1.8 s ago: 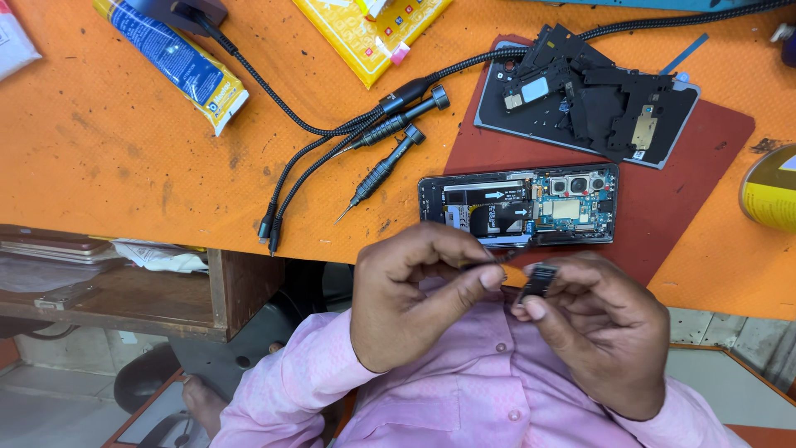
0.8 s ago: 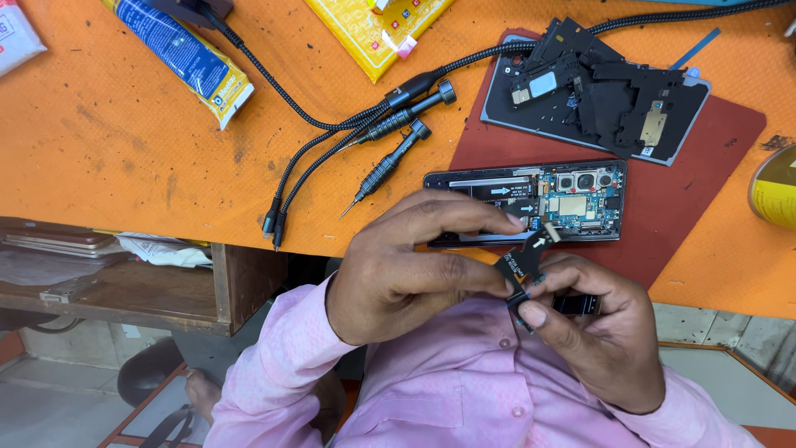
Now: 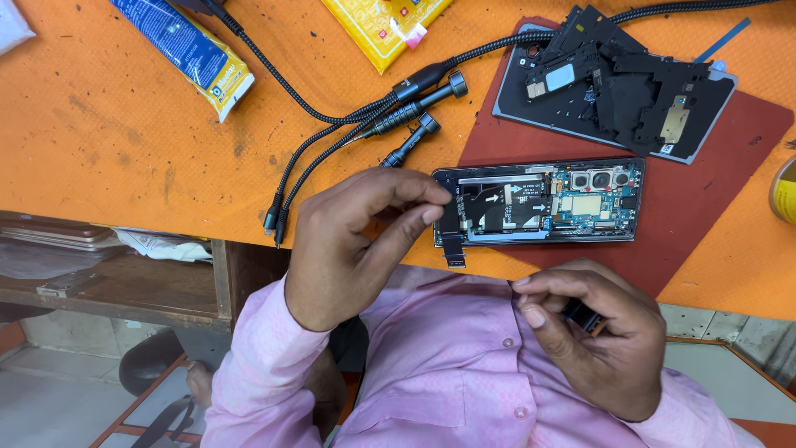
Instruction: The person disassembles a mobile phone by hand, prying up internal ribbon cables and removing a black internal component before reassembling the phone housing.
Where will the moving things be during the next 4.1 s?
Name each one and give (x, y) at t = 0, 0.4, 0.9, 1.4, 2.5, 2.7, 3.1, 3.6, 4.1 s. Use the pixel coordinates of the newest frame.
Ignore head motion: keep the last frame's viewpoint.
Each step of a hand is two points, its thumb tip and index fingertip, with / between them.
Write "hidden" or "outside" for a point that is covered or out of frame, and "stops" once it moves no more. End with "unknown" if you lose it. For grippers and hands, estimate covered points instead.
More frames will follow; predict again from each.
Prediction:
opened smartphone: (539, 203) (539, 203) (539, 203) (539, 203) (539, 203) (539, 203) (539, 203) (542, 199) (548, 170)
black L-shaped ribbon cable: (463, 209) (474, 202) (472, 202) (474, 203) (462, 184) (435, 141) (442, 123) stops
short black ribbon cable: (585, 317) (614, 320) (610, 314) (610, 314) (625, 308) (656, 292) (703, 280) (692, 270) (627, 226)
left hand: (431, 212)/(434, 194) (449, 203)/(450, 183) (449, 201)/(450, 181) (448, 203)/(451, 181) (435, 187)/(435, 167) (411, 153)/(406, 141) (482, 261)/(498, 165) (493, 243)/(534, 152) (506, 219)/(491, 137)
right hand: (526, 306)/(529, 281) (557, 299)/(564, 283) (551, 295)/(560, 278) (551, 296)/(557, 277) (573, 298)/(584, 267) (629, 298)/(652, 259) (711, 295)/(734, 249) (703, 268)/(741, 210) (699, 260)/(771, 176)

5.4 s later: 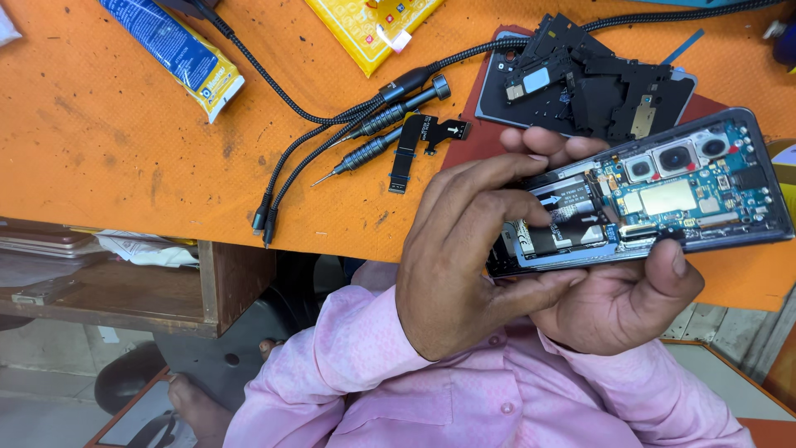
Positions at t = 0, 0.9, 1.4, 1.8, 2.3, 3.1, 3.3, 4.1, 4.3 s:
opened smartphone: (632, 197) (610, 161) (612, 187) (611, 190) (603, 170) (619, 184) (620, 182) (616, 180) (618, 187)
black L-shaped ribbon cable: (420, 131) (420, 131) (416, 128) (425, 137) (409, 145) (451, 233) (499, 294) (542, 302) (549, 306)
left hand: (569, 280)/(535, 213) (537, 257)/(490, 188) (395, 160)/(374, 116) (412, 154)/(405, 114) (391, 175)/(370, 159) (471, 244)/(438, 220) (479, 277)/(486, 268) (496, 281)/(520, 263) (501, 278)/(527, 258)
right hand: (680, 242)/(571, 167) (594, 230)/(585, 186) (604, 237)/(600, 198) (604, 238)/(612, 193) (564, 234)/(606, 179) (546, 235)/(610, 183) (552, 230)/(610, 185) (555, 231)/(612, 180) (557, 234)/(609, 184)

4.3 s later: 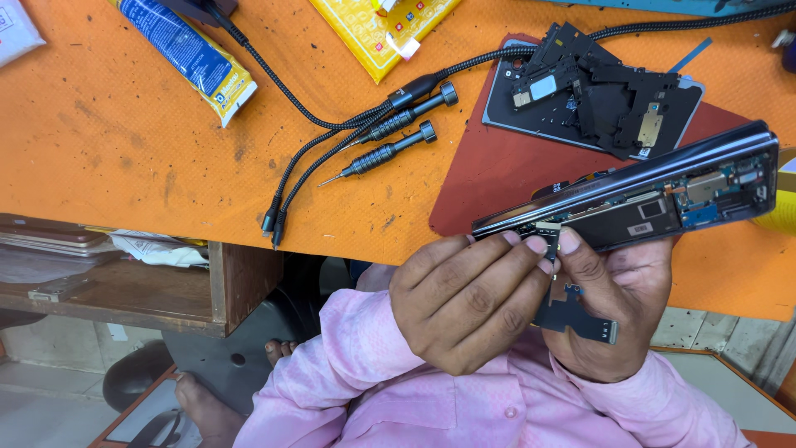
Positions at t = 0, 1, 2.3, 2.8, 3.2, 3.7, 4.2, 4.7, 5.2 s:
opened smartphone: (631, 193) (639, 226) (652, 254) (655, 260) (660, 255) (661, 260) (650, 203) (630, 205) (644, 229)
black L-shaped ribbon cable: (560, 311) (561, 301) (561, 311) (563, 312) (580, 307) hidden hidden hidden hidden
left hand: (512, 283)/(539, 263) (519, 275)/(541, 253) (533, 273)/(545, 253) (531, 275)/(552, 250) (530, 280)/(556, 248) (525, 260)/(527, 230) (448, 222)/(428, 215) (423, 206)/(402, 211) (461, 294)/(456, 309)
right hand: (568, 239)/(621, 190) (571, 239)/(596, 224) (573, 251)/(589, 230) (579, 252)/(594, 235) (586, 246)/(626, 233) (586, 260)/(626, 244) (628, 213)/(666, 197) (629, 225)/(658, 207) (645, 248)/(678, 230)

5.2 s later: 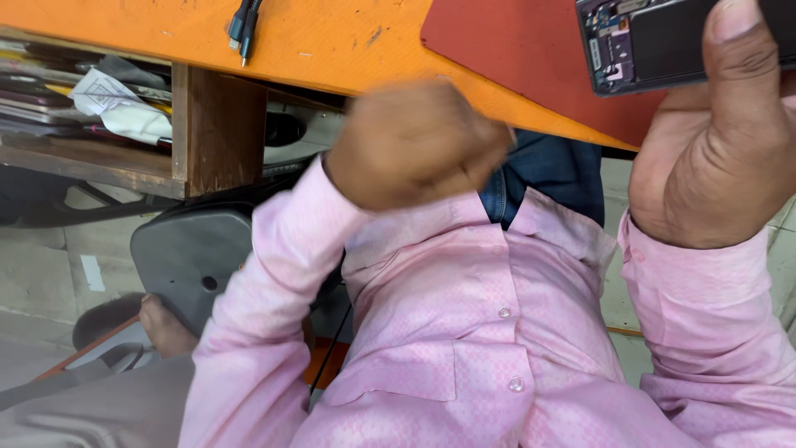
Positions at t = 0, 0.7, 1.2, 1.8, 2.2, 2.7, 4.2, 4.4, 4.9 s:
opened smartphone: (690, 40) (707, 38) (718, 11) outside outside outside stops
black L-shaped ribbon cable: hidden hidden hidden (492, 183) (509, 47) outside outside (548, 17) (613, 36)
left hand: (480, 138)/(475, 143) (465, 140)/(470, 128) (515, 117)/(520, 93) (488, 193)/(487, 181) (473, 35)/(461, 14) (502, 47)/(508, 3) (511, 40)/outside (521, 49)/outside (566, 42)/outside
right hand: (690, 61)/(730, 35) (694, 55)/(742, 24) (697, 42)/(752, 7) (689, 28)/outside (683, 17)/outside (684, 14)/outside (655, 35)/outside (653, 34)/outside (646, 32)/outside

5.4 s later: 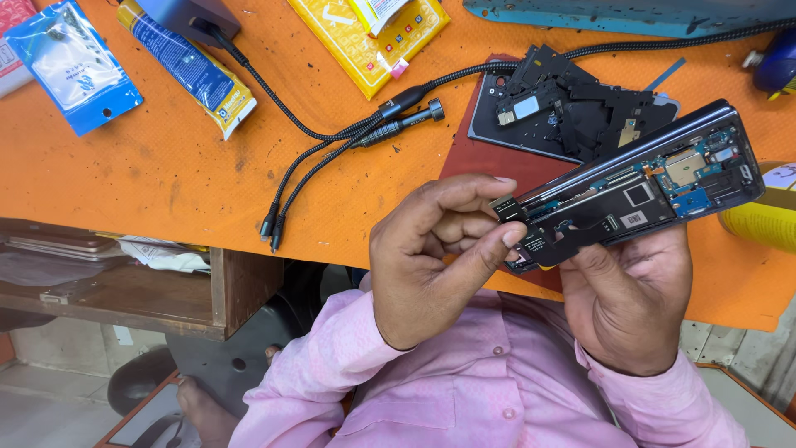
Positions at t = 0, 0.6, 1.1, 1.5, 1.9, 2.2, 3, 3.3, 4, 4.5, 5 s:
opened smartphone: (631, 187) (625, 188) (623, 186) (620, 187) (614, 191) (616, 192) (623, 195) (626, 197) (634, 203) stops
black L-shaped ribbon cable: (545, 243) (551, 242) (555, 241) (560, 242) (466, 156) (449, 146) (552, 310) stops
left hand: (510, 234)/(501, 183) (513, 237)/(511, 216) (513, 239)/(520, 202) (527, 250)/(521, 200) (475, 198)/(474, 200) (456, 178)/(460, 182) (506, 293)/(523, 286) (511, 289)/(529, 286) (504, 284)/(533, 269) (510, 284)/(532, 279) (511, 282)/(535, 274)
right hand: (580, 241)/(598, 206) (573, 246)/(597, 210) (585, 245)/(604, 205) (572, 251)/(606, 200) (571, 241)/(613, 179) (567, 237)/(604, 192) (565, 237)/(586, 205) (569, 239)/(592, 208) (571, 242)/(590, 214) (567, 243)/(587, 209) (567, 243)/(594, 215)

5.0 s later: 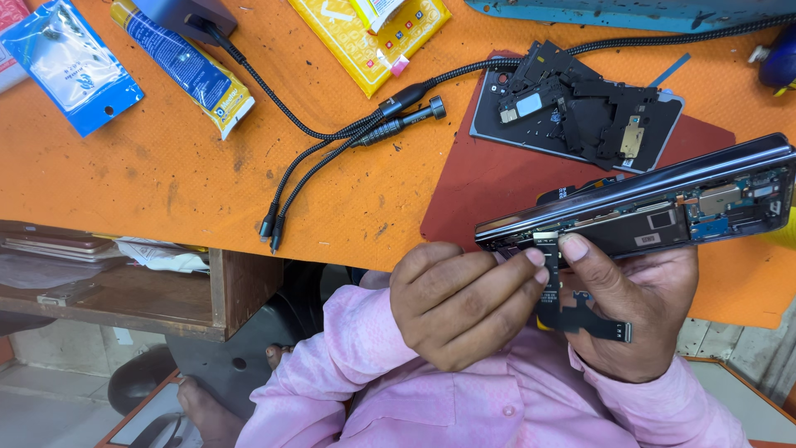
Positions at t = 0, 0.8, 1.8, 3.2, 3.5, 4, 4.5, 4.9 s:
opened smartphone: (639, 205) (641, 203) (633, 204) (637, 218) (637, 222) (642, 236) (641, 254) (624, 261)
black L-shaped ribbon cable: (560, 311) (550, 310) (553, 314) (557, 315) (556, 307) (561, 302) (560, 301) (543, 297)
left hand: (514, 281)/(539, 273) (519, 273)/(516, 288) (491, 313)/(523, 300) (519, 268)/(524, 274) (517, 264)/(526, 261) (532, 269)/(542, 245) (525, 269)/(534, 234) (515, 262)/(524, 229)
right hand: (572, 241)/(599, 211) (574, 242)/(600, 207) (569, 244)/(596, 203) (566, 241)/(585, 225) (563, 241)/(589, 230) (564, 241)/(594, 226) (560, 243)/(591, 233) (550, 239)/(583, 230)

